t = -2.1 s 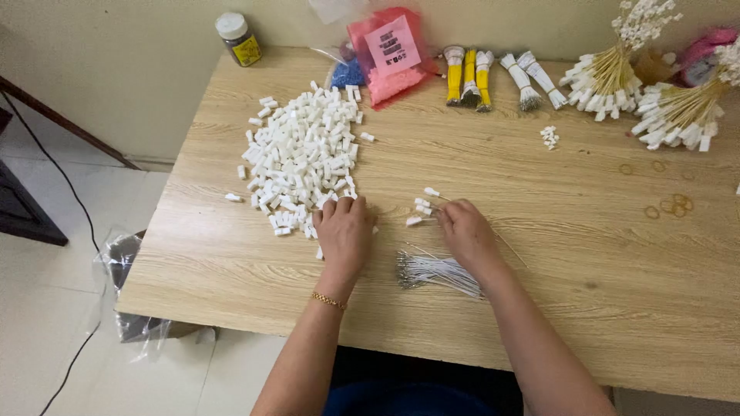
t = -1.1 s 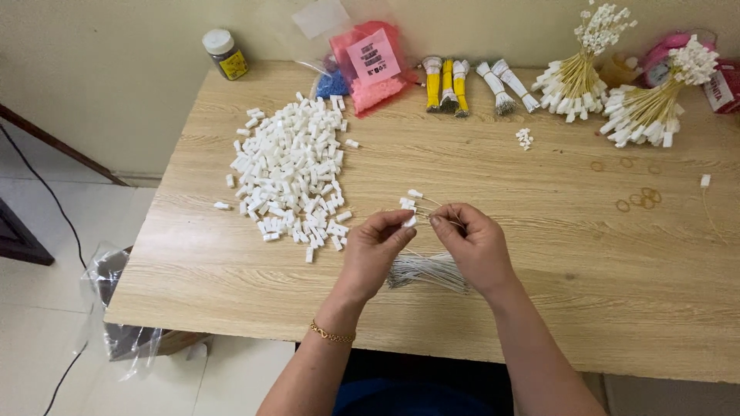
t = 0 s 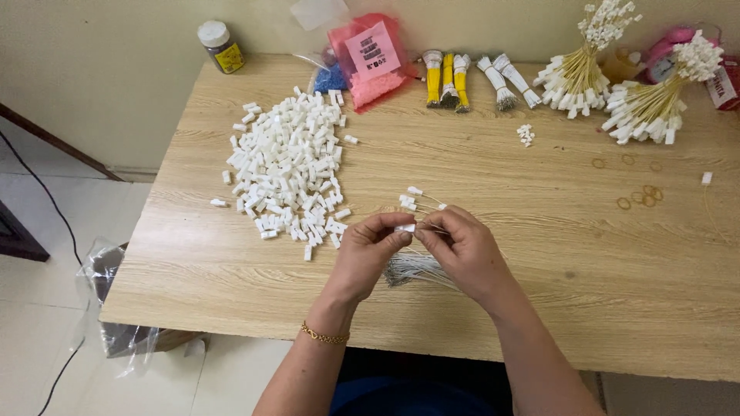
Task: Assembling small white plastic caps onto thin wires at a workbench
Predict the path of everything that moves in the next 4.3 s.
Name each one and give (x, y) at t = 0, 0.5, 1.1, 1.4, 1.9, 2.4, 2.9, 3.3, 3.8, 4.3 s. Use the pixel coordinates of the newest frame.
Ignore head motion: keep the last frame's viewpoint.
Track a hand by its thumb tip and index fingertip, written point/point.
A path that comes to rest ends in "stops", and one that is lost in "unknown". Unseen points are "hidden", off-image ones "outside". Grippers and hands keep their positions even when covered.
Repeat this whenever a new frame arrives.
thin white wire: (442, 235) (438, 231) (425, 220) (422, 222) hidden hidden hidden hidden hidden hidden
small white plastic cap: hidden hidden hidden hidden (390, 210) (396, 217) (411, 224) (408, 223) (396, 221) (395, 220)
thin white wire: hidden hidden hidden hidden (440, 229) (436, 239) (438, 240) (435, 234) (421, 220) (428, 220)
left hand: (412, 234)/(410, 215) (414, 233)/(411, 218) (362, 245)/(357, 230) (366, 235)/(365, 231) (390, 214)/(390, 197) (389, 210)/(391, 205) (400, 217)/(399, 217) (398, 214)/(399, 208) (388, 212)/(373, 193) (350, 216)/(348, 210)
right hand: (420, 233)/(419, 228) (420, 231)/(424, 233) (438, 212)/(433, 197) (430, 221)/(428, 218) (424, 227)/(420, 226) (421, 236)/(422, 236) (418, 233)/(422, 238) (417, 231)/(418, 234) (416, 211)/(418, 211) (407, 248)/(413, 246)

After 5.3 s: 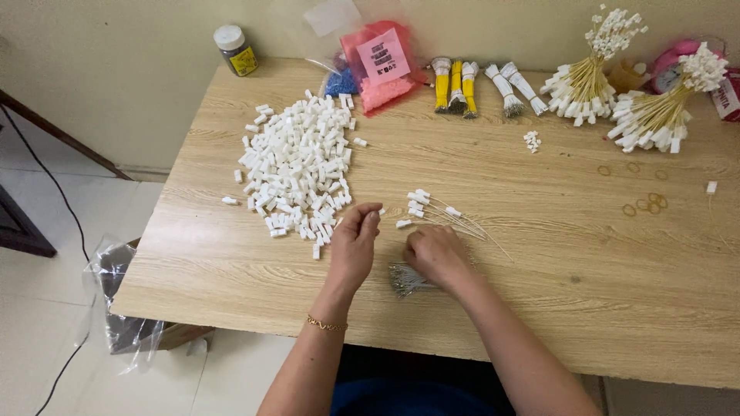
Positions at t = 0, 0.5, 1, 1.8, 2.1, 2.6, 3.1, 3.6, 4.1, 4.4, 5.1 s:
bunch of white-capped wires: (439, 211) (439, 211) (439, 211) (439, 211) (439, 211) (439, 211) (439, 211) (443, 191) (427, 172) (441, 149) (462, 169)
small white plastic cap: (380, 211) (401, 225) (403, 222) (409, 227) (405, 224) (406, 234) (405, 222) hidden hidden hidden hidden
thin white wire: hidden (432, 315) (432, 315) (432, 315) (432, 315) (432, 315) (432, 315) (432, 315) (432, 315) (432, 315) (433, 271)
left hand: (373, 215)/(380, 206) (388, 215)/(404, 217) (390, 212)/(404, 214) (398, 213)/(410, 218) (392, 212)/(405, 217) (397, 223)/(406, 227) (404, 235)/(400, 223) (418, 227)/(416, 209) (374, 235)/(378, 219) (354, 242)/(355, 236) (380, 232)/(381, 216)
right hand: (405, 254)/(413, 255) (424, 221)/(419, 215) (424, 226)/(422, 221) (425, 235)/(427, 236) (424, 229)/(422, 228) (416, 240)/(416, 242) (444, 224)/(447, 221) (461, 207)/(464, 205) (420, 215)/(430, 198) (437, 174)/(446, 163) (426, 274)/(428, 272)

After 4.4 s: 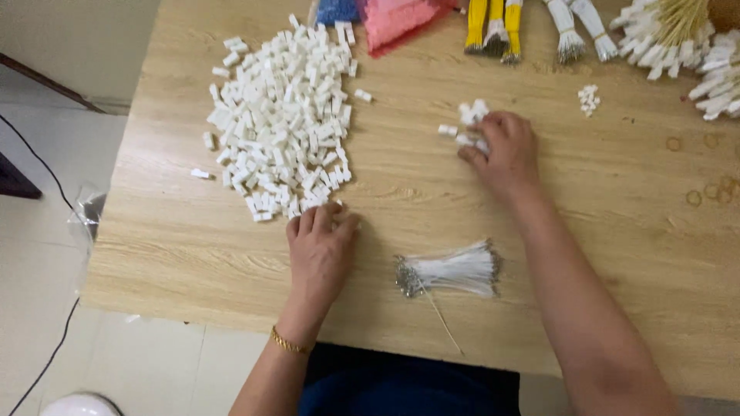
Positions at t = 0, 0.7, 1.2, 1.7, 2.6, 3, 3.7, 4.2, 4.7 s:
bunch of white-capped wires: (476, 131) (494, 140) stops
small white plastic cap: hidden (388, 219) (402, 212) (409, 231) (411, 245) (410, 244) (412, 242) (415, 244) (410, 234)
thin white wire: (442, 319) (449, 278) (467, 270) (473, 283) (477, 285) (475, 277) (468, 272) (459, 264) (463, 256)
left hand: (353, 231)/(355, 224) (387, 232)/(388, 210) (402, 232)/(401, 215) (411, 254)/(415, 227) (417, 261)/(421, 238) (416, 260)/(420, 237) (417, 256)/(421, 236) (423, 252)/(427, 237) (414, 244)/(424, 227)
right hand: (461, 145)/(474, 131) (440, 282)/(441, 278) (441, 260)/(434, 254) (454, 279)/(452, 276) (453, 279)/(456, 284) (454, 274)/(455, 280) (443, 270)/(450, 272) (435, 262)/(439, 267) (443, 253)/(443, 253)

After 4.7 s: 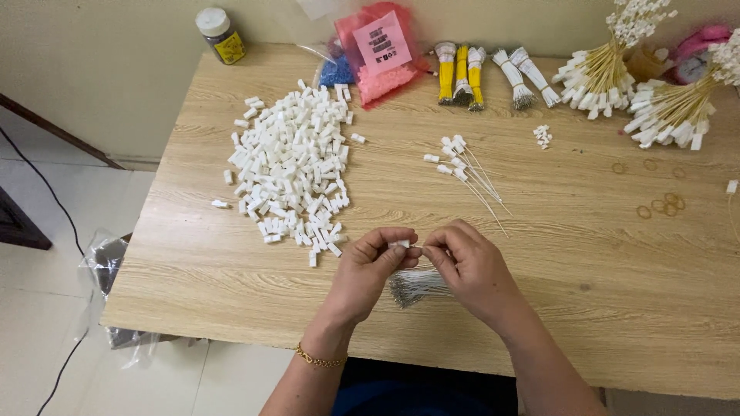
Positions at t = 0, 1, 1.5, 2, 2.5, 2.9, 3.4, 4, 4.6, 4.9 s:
small white plastic cap: (400, 244) (407, 245) (435, 187) stops
thin white wire: (443, 251) (436, 247) (466, 192) (471, 201) stops
small white plastic cap: hidden hidden hidden hidden hidden (363, 230) (395, 274) (416, 287) (392, 302) (398, 287)
left hand: (403, 248)/(411, 233) (413, 246)/(421, 235) (365, 148)/(368, 140) (363, 154)/(364, 155) (357, 162)/(360, 163) (372, 227)/(373, 208) (401, 264)/(398, 234) (411, 265)/(414, 240) (392, 267)/(398, 253) (398, 263)/(402, 247)
right hand: (426, 246)/(425, 247) (421, 245)/(430, 248) (446, 198)/(448, 190) (408, 276)/(419, 271) (417, 269)/(425, 269) (415, 279)/(428, 280) (438, 246)/(435, 238) (450, 278)/(441, 274) (428, 289)/(433, 292) (430, 285)/(431, 291)

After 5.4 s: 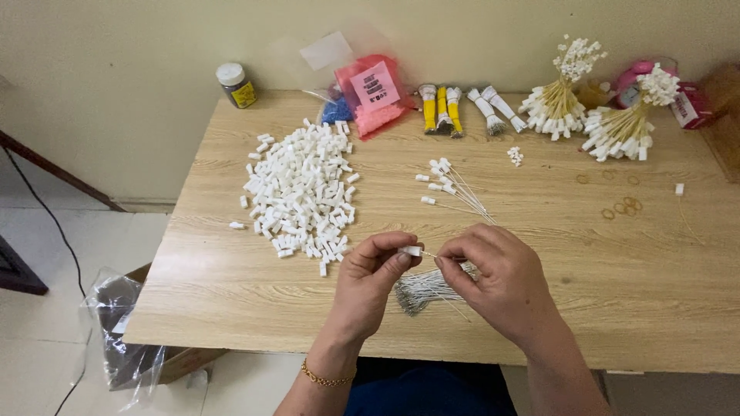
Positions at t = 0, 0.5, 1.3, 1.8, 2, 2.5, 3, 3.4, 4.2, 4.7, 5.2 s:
small white plastic cap: (410, 251) (411, 252) (401, 253) (405, 238) (421, 219) (427, 208) stops
thin white wire: (451, 260) (450, 258) (411, 228) (416, 228) (433, 212) (446, 206) stops
small white plastic cap: hidden hidden hidden hidden hidden hidden (387, 209) (404, 223) (407, 232) stops
left hand: (410, 256)/(410, 242) (409, 255)/(413, 241) (401, 255)/(401, 243) (397, 242)/(394, 229) (368, 226)/(352, 206) (357, 221)/(348, 217) (389, 219)/(387, 215) (395, 228)/(401, 216) (401, 238)/(403, 224) (405, 242)/(406, 224) (399, 240)/(403, 226)
right hand: (439, 257)/(442, 262) (432, 256)/(433, 260) (415, 253)/(414, 256) (416, 242)/(418, 243) (432, 219)/(433, 217) (413, 279)/(419, 280) (428, 228)/(426, 225) (434, 227)/(432, 229) (429, 231)/(427, 240) (432, 235)/(431, 245) (428, 229)/(425, 232)

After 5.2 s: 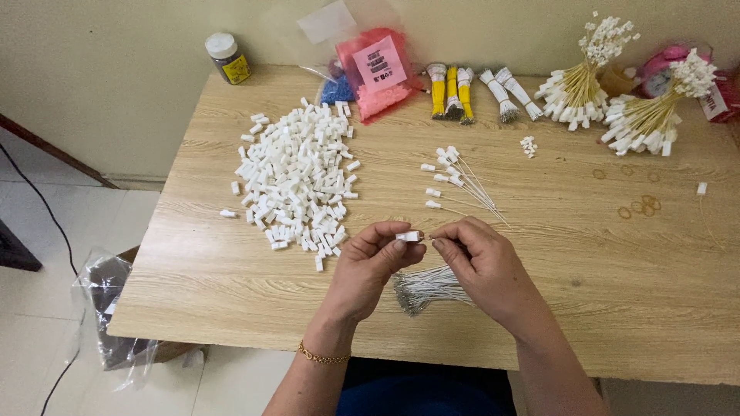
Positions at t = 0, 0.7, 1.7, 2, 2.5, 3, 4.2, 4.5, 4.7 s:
small white plastic cap: (408, 236) (412, 237) (434, 209) stops
thin white wire: (451, 243) (446, 241) (455, 220) (458, 215) stops
small white plastic cap: hidden hidden hidden hidden (389, 227) (403, 232) (403, 236) stops
left hand: (402, 243)/(407, 227) (408, 242)/(412, 226) (353, 198)/(350, 200) (369, 197)/(367, 189) (387, 230)/(390, 219) (405, 231)/(410, 226) (415, 242)/(407, 224) (416, 241)/(410, 227) (414, 241)/(411, 229)
right hand: (436, 235)/(431, 238) (430, 239)/(427, 237) (427, 239)/(431, 231) (416, 279)/(421, 276) (438, 235)/(436, 240) (430, 240)/(423, 236) (434, 239)/(430, 242) (432, 242)/(430, 246) (433, 245)/(431, 248)

